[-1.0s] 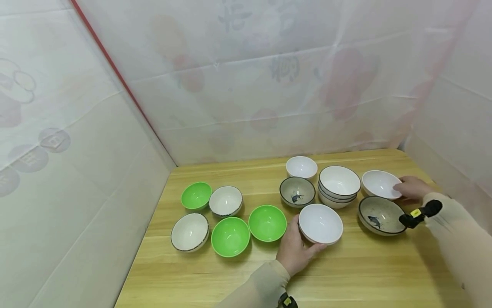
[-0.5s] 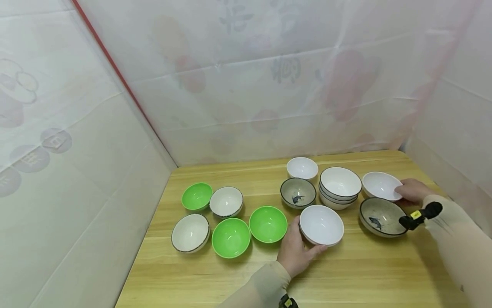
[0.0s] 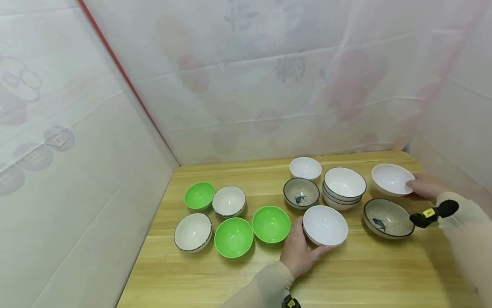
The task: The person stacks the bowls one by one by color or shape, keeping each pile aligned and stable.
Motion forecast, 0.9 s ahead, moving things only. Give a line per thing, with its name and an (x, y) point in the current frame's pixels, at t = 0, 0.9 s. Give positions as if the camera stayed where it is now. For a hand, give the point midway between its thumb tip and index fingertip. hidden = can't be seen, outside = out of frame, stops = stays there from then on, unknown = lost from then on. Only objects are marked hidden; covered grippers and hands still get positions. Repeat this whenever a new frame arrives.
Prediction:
white plastic bowl: (393, 181) (384, 166)
right hand: (413, 185) (402, 158)

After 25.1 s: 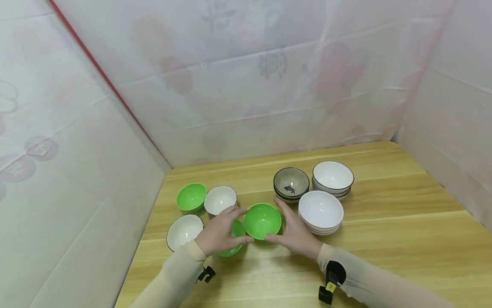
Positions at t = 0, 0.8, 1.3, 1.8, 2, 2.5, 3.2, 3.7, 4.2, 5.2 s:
green plastic bowl: (231, 240) (232, 236) (232, 236) (231, 236) (232, 235) (236, 236) (244, 221) (256, 214) (266, 210) (269, 214)
green plastic bowl: (263, 222) (263, 222) (262, 221) (263, 221) (264, 220) (266, 218) (269, 218) (275, 221) (278, 226) (279, 229)
left hand: (254, 228) (244, 238) (241, 241) (239, 241) (239, 241) (243, 241) (253, 226) (264, 218) (274, 214) (278, 219)

